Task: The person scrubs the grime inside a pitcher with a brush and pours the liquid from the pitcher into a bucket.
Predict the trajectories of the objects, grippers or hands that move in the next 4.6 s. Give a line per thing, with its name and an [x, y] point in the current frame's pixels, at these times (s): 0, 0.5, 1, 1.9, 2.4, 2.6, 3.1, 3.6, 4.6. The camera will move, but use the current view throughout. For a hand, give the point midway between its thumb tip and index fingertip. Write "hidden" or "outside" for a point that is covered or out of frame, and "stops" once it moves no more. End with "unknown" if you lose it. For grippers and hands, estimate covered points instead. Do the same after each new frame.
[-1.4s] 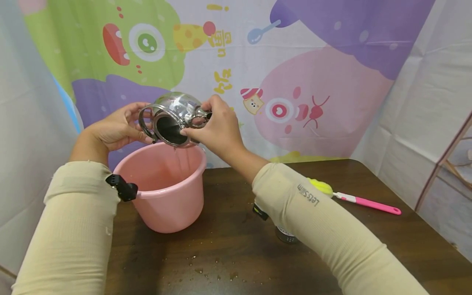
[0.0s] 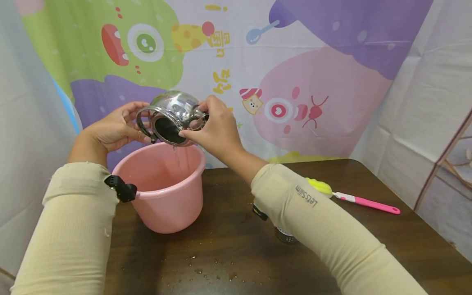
stainless steel pitcher: [175, 118] [174, 117] [172, 116] [168, 114] [166, 113] [166, 113] [165, 113] [163, 114] [161, 120]
right hand: [191, 124] [190, 125] [189, 126] [186, 126] [184, 127] [185, 127] [184, 128] [182, 131] [184, 140]

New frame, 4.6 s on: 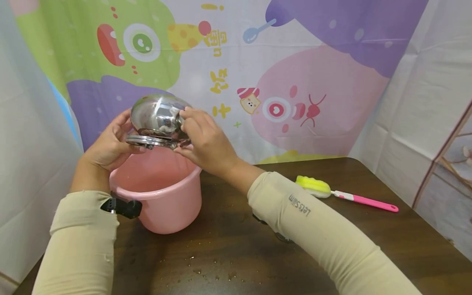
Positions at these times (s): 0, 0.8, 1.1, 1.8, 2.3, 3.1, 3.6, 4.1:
stainless steel pitcher: [158, 120] [153, 119] [153, 120] [171, 128] [186, 132] [236, 158] [253, 175] [255, 193]
left hand: [146, 132] [144, 125] [143, 124] [152, 136] [161, 132] [211, 144] [234, 167] [237, 184]
right hand: [181, 140] [179, 137] [181, 137] [191, 144] [208, 132] [258, 142] [272, 159] [270, 174]

